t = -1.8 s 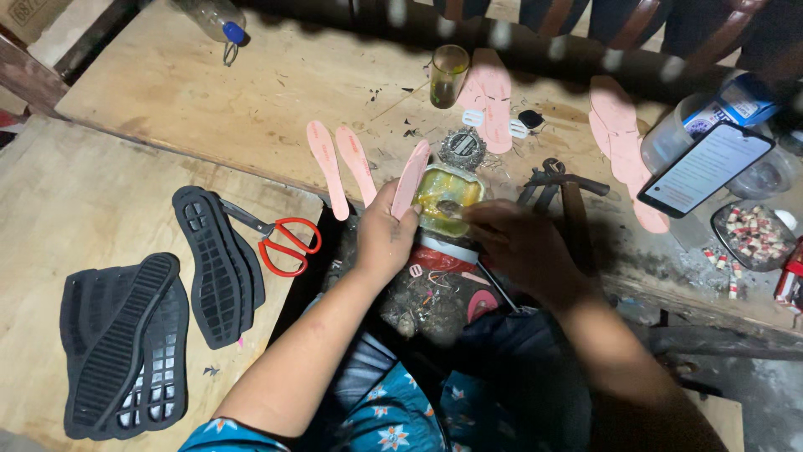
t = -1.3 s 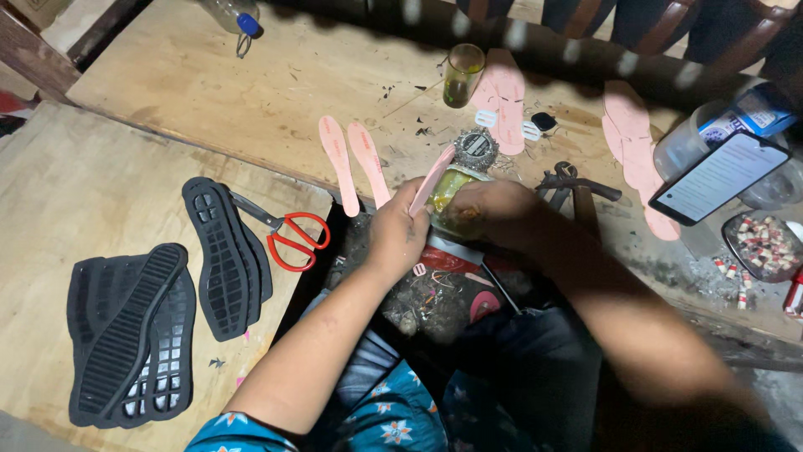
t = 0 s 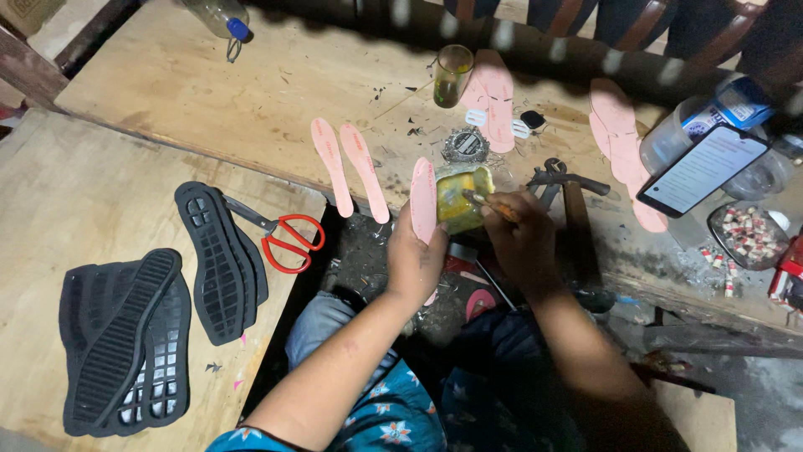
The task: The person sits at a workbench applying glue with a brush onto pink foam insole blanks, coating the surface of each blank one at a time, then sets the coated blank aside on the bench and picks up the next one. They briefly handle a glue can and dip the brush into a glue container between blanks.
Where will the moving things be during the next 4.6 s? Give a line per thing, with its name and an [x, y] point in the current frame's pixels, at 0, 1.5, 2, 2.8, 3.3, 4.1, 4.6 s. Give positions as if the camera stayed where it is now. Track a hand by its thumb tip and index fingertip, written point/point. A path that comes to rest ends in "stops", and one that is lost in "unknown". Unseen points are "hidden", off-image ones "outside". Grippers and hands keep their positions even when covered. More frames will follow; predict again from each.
stack of pink insole blanks: [424, 216] [402, 244] [407, 315] [398, 311] [392, 322] [381, 295] [373, 283]
orange-handled glue brush: [493, 206] [553, 225] [495, 290] [473, 285] [512, 198] [459, 172] [492, 151]
square plastic glue tub: [462, 201] [441, 185] stops
left hand: [441, 227]/[430, 194] [407, 237]/[418, 211] [410, 337]/[419, 287] [398, 337]/[417, 287] [390, 342]/[410, 299] [386, 305]/[394, 273] [377, 299]/[384, 271]
right hand: [488, 210]/[493, 201] [557, 223]/[542, 210] [470, 295]/[466, 279] [451, 290]/[454, 278] [490, 196]/[488, 178] [449, 186]/[456, 177] [484, 150]/[478, 146]

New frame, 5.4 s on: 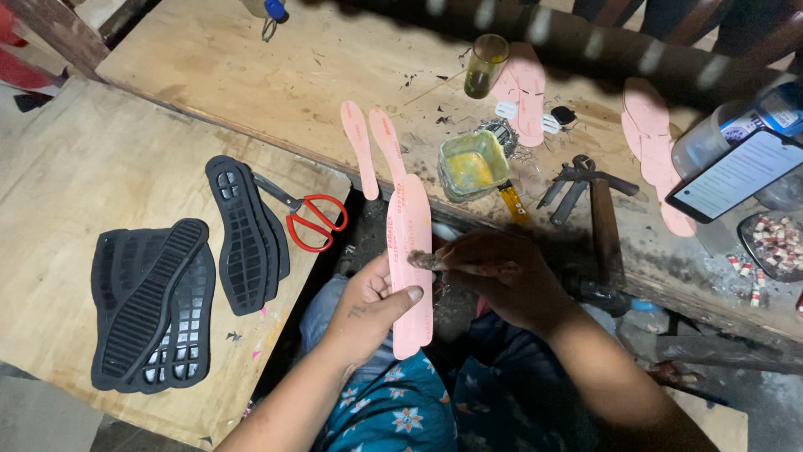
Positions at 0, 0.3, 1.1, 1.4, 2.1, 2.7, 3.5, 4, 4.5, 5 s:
stack of pink insole blanks: [409, 266] [408, 263] [398, 282] [392, 276] [400, 266] [403, 266] [411, 248] [403, 257] [364, 224] [341, 213]
orange-handled glue brush: [464, 265] [483, 239] [482, 154] [487, 158] [484, 162] [523, 134] [472, 243] [452, 274] [453, 307] [480, 301]
left hand: [418, 296]/[425, 257] [414, 294]/[420, 258] [404, 307]/[410, 271] [399, 295]/[405, 265] [410, 286]/[415, 259] [416, 285]/[419, 259] [420, 287]/[425, 248] [407, 279]/[415, 255] [378, 246]/[374, 219] [347, 233]/[344, 210]
right hand: [452, 280]/[447, 265] [476, 255]/[476, 233] [475, 165]/[478, 150] [473, 171]/[477, 161] [476, 174]/[475, 169] [521, 130]/[520, 124] [449, 261]/[447, 243] [442, 294]/[439, 295] [449, 318]/[449, 318] [461, 319]/[468, 310]

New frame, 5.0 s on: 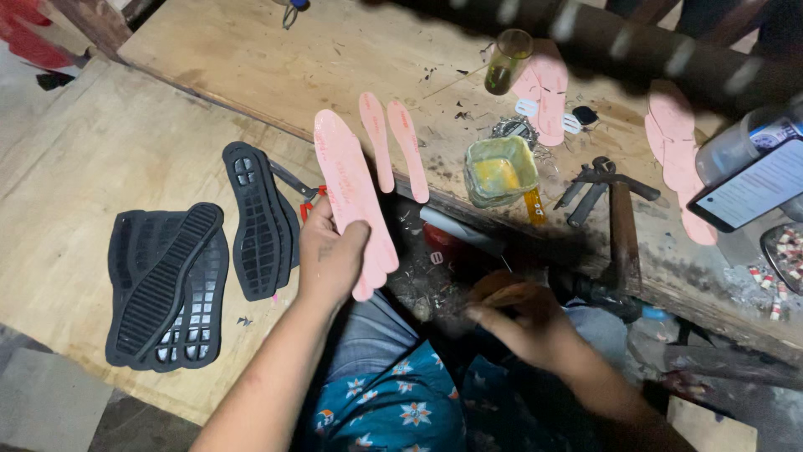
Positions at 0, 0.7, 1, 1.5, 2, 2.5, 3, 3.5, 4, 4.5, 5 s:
stack of pink insole blanks: [354, 203] [306, 187] stops
orange-handled glue brush: [492, 299] [568, 294] [581, 200] [559, 188] stops
rectangular metal glue can: hidden hidden hidden hidden outside outside outside outside outside outside [636, 389]
small round metal can cap: hidden hidden hidden hidden outside outside outside outside outside [718, 374] [634, 310]
left hand: [360, 224]/[358, 201] [311, 185]/[271, 162] [308, 183]/[280, 170] [300, 188]/[283, 177] [395, 259]/[393, 256] [399, 272]/[401, 274] [396, 281]/[393, 278] [431, 294]/[430, 284] [653, 391]/[694, 376] [646, 380]/[652, 371] [602, 271]/[609, 281]
right hand: [470, 316]/[479, 308] [549, 293]/[541, 279] [580, 197]/[570, 201] [570, 220]/[550, 221] outside outside outside outside outside outside/[680, 435] [569, 412]/[603, 399]

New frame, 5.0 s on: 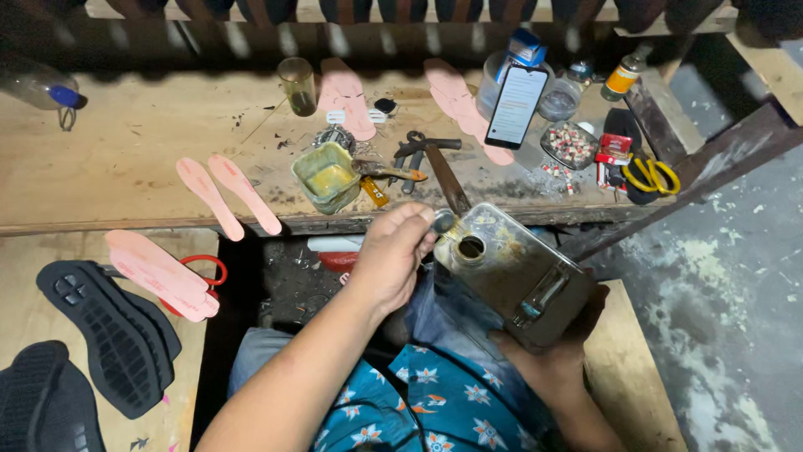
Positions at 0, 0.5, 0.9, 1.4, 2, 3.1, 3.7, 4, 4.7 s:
rectangular metal glue can: [508, 286] [464, 219] [364, 116] [326, 93] [344, 90] [394, 104] [395, 139] [385, 139] [344, 120]
small round metal can cap: [443, 222] [244, 237] [249, 266] hidden hidden hidden hidden hidden hidden
left hand: [437, 211]/[446, 215] [227, 242]/[245, 236] [246, 276]/[260, 273] [263, 256]/[270, 249] [261, 142]/[268, 144] [315, 158]/[319, 160] [302, 125]/[301, 128] [325, 168]/[323, 172] [305, 136]/[325, 139]
right hand: [493, 338]/[513, 312] [498, 260]/[570, 159] [446, 155]/outside [420, 133]/outside [423, 122]/outside [469, 150]/[465, 72] [474, 185]/[507, 68] [462, 186]/[512, 39] [429, 160]/[473, 14]

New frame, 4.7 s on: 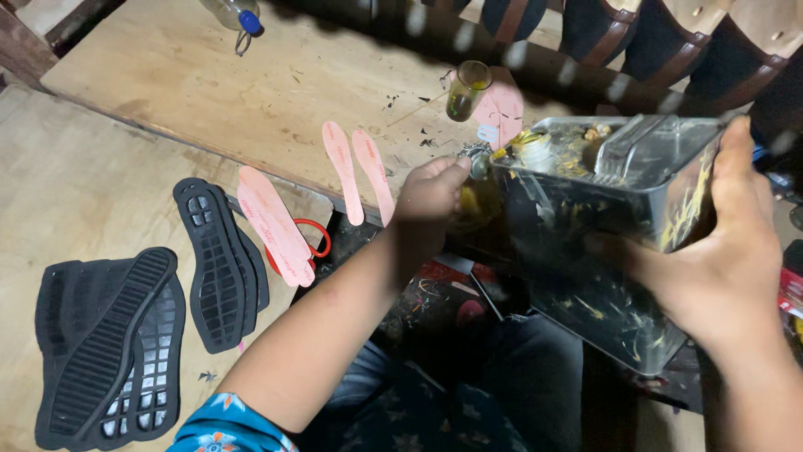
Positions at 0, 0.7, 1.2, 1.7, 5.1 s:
rectangular metal glue can: [605, 229] [604, 316] [585, 362] [584, 368] outside
small round metal can cap: hidden hidden [540, 259] [530, 293] hidden
left hand: [467, 159]/[484, 169] [495, 243]/[501, 239] [521, 254]/[518, 256] [521, 291]/[520, 291] unknown
right hand: [602, 251]/[759, 131] [615, 354]/[754, 257] [585, 408]/[690, 332] [582, 418]/[689, 351] outside

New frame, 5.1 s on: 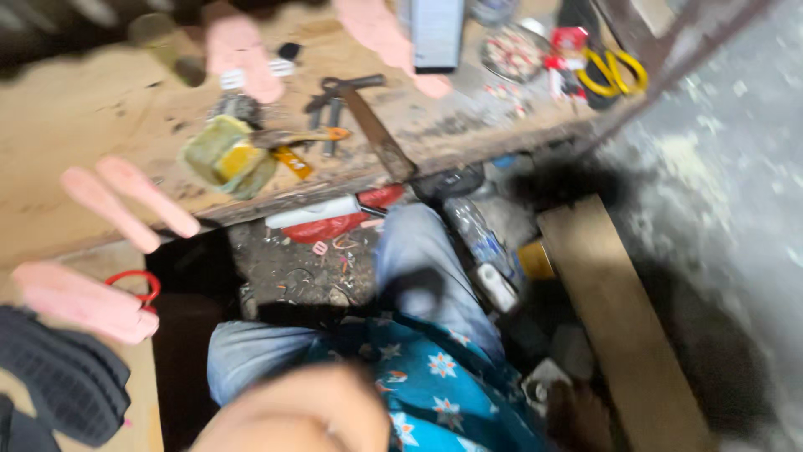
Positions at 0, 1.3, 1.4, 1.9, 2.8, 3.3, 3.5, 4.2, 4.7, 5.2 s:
orange-handled glue brush: [304, 136] [304, 136] [304, 136] [306, 126] [226, 135] [216, 121] [245, 142] [246, 215] [248, 262] [241, 287]
narrow pink insole blank: [147, 196] [147, 196] [147, 196] [153, 202] [213, 252] [206, 249] [196, 244] [222, 253] [202, 253] [172, 247]
right hand: [549, 382]/[550, 366] [402, 216]/[396, 218] [355, 181]/[345, 189] [306, 120]/[302, 132] [251, 151]/[253, 138] [242, 138]/[245, 127] [268, 163]/[264, 155] [274, 232]/[268, 232] [275, 270]/[258, 256] [278, 285]/[258, 282]

